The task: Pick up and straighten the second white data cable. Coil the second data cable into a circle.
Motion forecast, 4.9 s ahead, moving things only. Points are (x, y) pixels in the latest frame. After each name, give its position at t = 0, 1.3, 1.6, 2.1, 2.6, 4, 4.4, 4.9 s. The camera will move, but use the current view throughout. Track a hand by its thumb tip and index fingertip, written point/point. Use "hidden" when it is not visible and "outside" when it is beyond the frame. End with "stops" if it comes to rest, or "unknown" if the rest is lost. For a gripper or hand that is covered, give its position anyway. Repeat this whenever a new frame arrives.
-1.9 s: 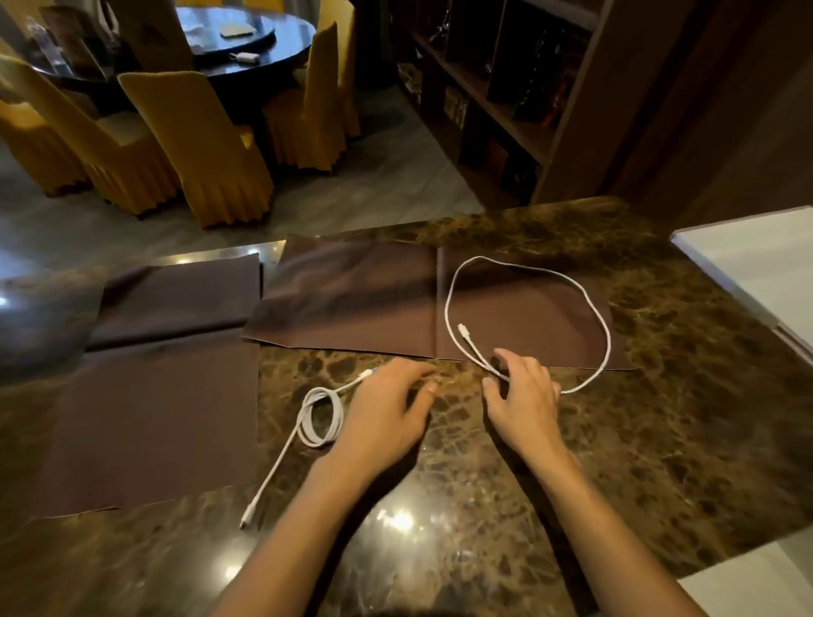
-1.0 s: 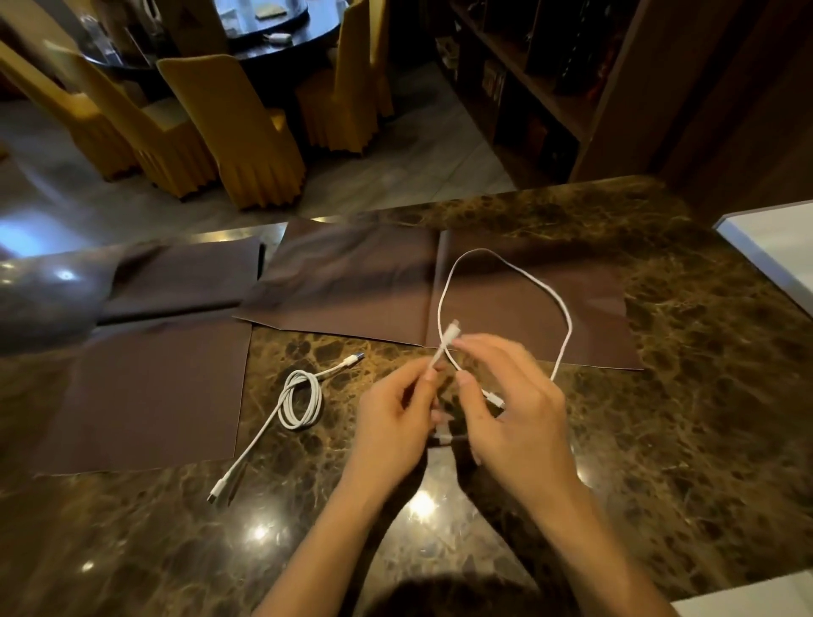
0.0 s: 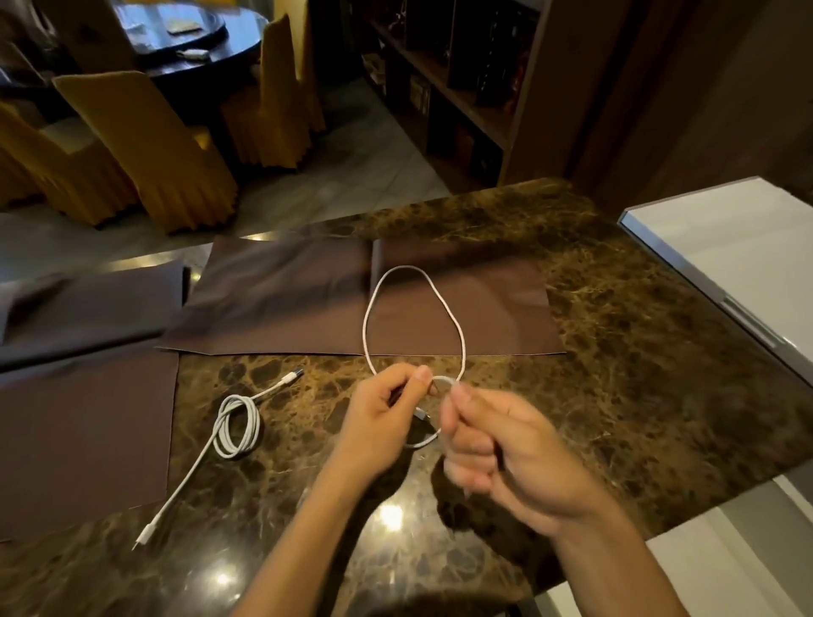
white data cable: (438, 305) (460, 315) (469, 355) (482, 362) (459, 382) (441, 436) (436, 448) (433, 432)
left hand: (427, 368)/(438, 391) (450, 358)/(437, 410) (466, 326)/(438, 386) (449, 339)/(438, 399) (455, 380)/(470, 421) (469, 325)/(417, 382) (480, 326)/(420, 383) (466, 324)/(409, 376)
right hand: (449, 389)/(440, 428) (445, 368)/(423, 402) (441, 366)/(428, 425) (450, 365)/(440, 405) (484, 295)/(459, 321) (429, 391)/(405, 447) (411, 412)/(390, 465) (410, 411)/(392, 450)

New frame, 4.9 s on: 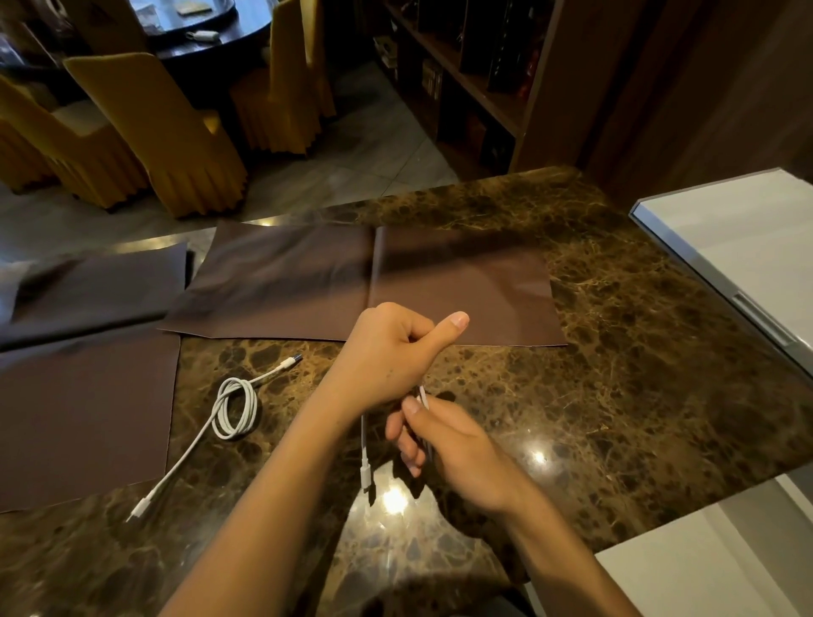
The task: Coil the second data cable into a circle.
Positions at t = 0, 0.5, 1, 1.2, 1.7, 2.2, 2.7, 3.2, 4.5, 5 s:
white data cable: (424, 420) (415, 442) (447, 357) (459, 365) (460, 341) (428, 355) (431, 388) (441, 404) (395, 422) (432, 350)
left hand: (461, 313)/(402, 364) (446, 319)/(397, 373) (432, 349)/(424, 420) (446, 354)/(440, 429) (468, 380)/(437, 436) (444, 351)/(415, 409) (438, 340)/(421, 391) (443, 301)/(401, 365) (422, 296)/(365, 359) (408, 321)/(432, 395)
right hand: (403, 398)/(383, 437) (399, 402)/(371, 453) (506, 251)/(491, 302) (476, 248)/(448, 289) (485, 263)/(468, 277) (431, 312)/(405, 353) (429, 326)/(410, 393) (423, 365)/(413, 436) (388, 367)/(369, 446) (434, 315)/(446, 398)

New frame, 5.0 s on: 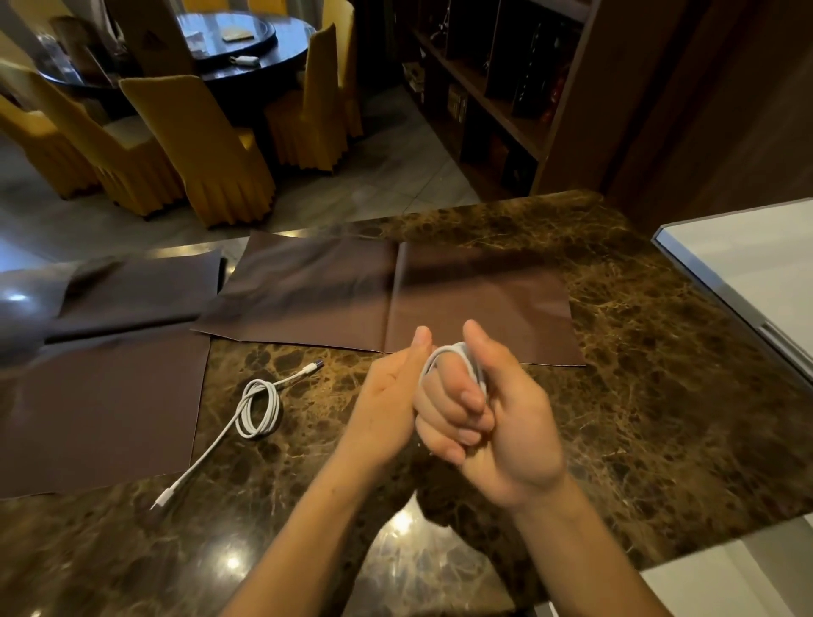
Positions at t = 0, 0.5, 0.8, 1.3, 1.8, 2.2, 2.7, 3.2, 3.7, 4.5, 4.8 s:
white data cable: (453, 359) (466, 367) (466, 377) (458, 394) (432, 401) (437, 399) (435, 403) (429, 400) (461, 398) (419, 399) (402, 398)
left hand: (431, 331)/(451, 402) (426, 358)/(429, 397) (427, 363)/(425, 396) (434, 365)/(433, 399) (399, 359)/(416, 392) (439, 418)/(461, 412) (422, 401)/(442, 388) (438, 432)/(444, 400) (405, 436)/(417, 419) (387, 364)/(427, 398) (371, 361)/(392, 401)
right hand: (457, 325)/(467, 404) (460, 332)/(476, 408) (462, 339)/(469, 411) (473, 339)/(458, 420) (440, 339)/(436, 397) (451, 336)/(457, 385) (452, 353)/(433, 393) (444, 355)/(429, 401) (483, 339)/(486, 378) (425, 356)/(406, 396) (436, 397)/(421, 391)

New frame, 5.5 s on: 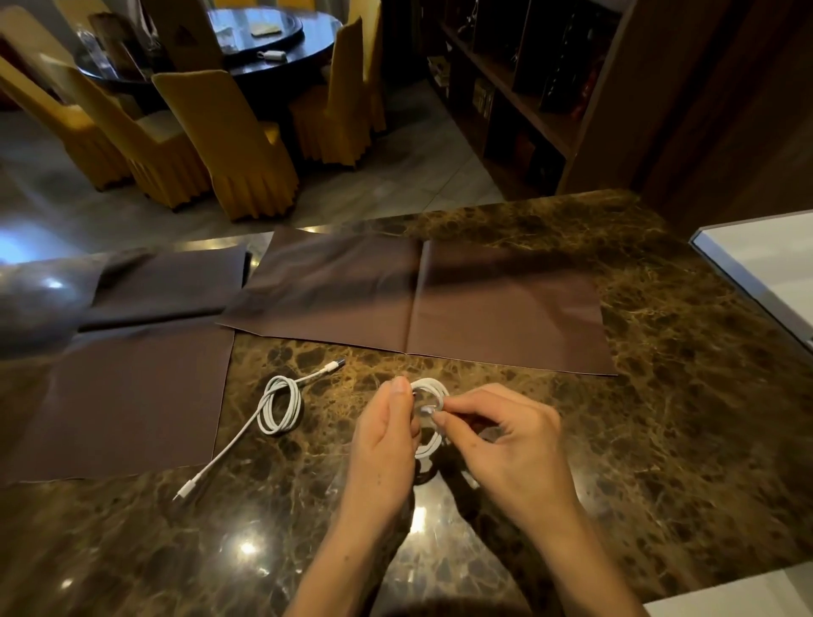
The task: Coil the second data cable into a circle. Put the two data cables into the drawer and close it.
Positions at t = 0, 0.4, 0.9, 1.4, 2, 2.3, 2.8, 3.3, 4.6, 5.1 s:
white data cable: (428, 416) (448, 438) (423, 440) (434, 460) (339, 457) (296, 474) (278, 465) (260, 445) outside outside
white data cable: (278, 406) (278, 406) (278, 406) (278, 406) (278, 406) (278, 406) (277, 403) (275, 396) outside outside
left hand: (402, 381)/(424, 417) (424, 393)/(434, 430) (403, 389)/(406, 437) (425, 407)/(419, 454) (323, 445)/(335, 424) (269, 463)/(289, 440) (263, 394)/(264, 359) (266, 380)/(280, 364) outside outside
right hand: (438, 418)/(438, 403) (443, 428)/(434, 391) (448, 439)/(422, 415) (499, 443)/(485, 437) (351, 437)/(343, 419) (301, 448)/(297, 430) (288, 439)/(284, 424) (284, 422)/(282, 408) outside outside

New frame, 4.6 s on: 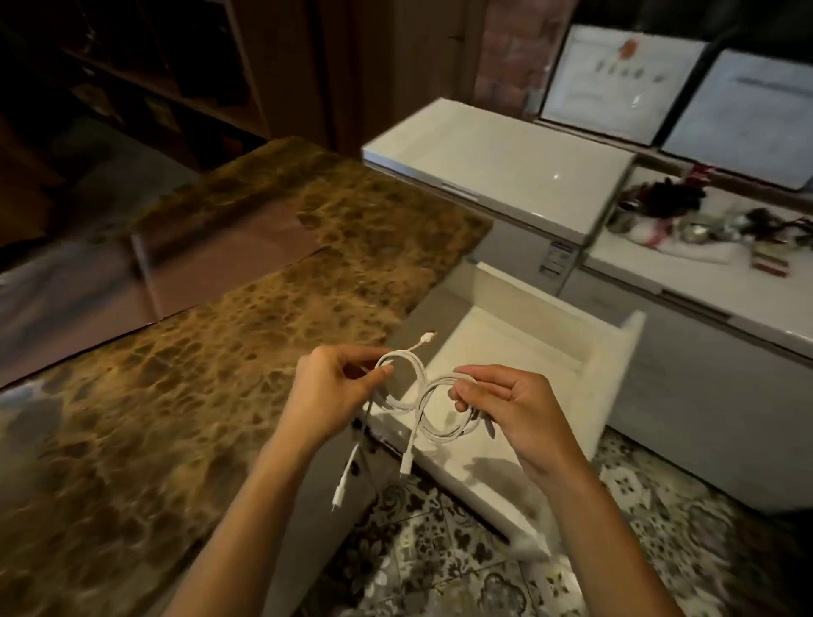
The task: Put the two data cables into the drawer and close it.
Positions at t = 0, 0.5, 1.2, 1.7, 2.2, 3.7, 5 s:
white data cable: (447, 408) (558, 397) (475, 325) (449, 341) (449, 338) (509, 361) hidden
white data cable: (399, 382) (479, 396) (445, 354) (434, 357) (424, 360) (479, 382) hidden
white drawer: (508, 375) (508, 375) (508, 375) (508, 375) (508, 375) (497, 392) (439, 357)
left hand: (390, 367)/(398, 356) (468, 377)/(470, 369) (432, 353)/(437, 356) unknown
right hand: (460, 387)/(455, 373) (567, 378)/(559, 363) (473, 316)/(467, 312) (445, 332)/(444, 336) (447, 336)/(452, 329) (574, 463)/(598, 426) (449, 382)/(477, 356)

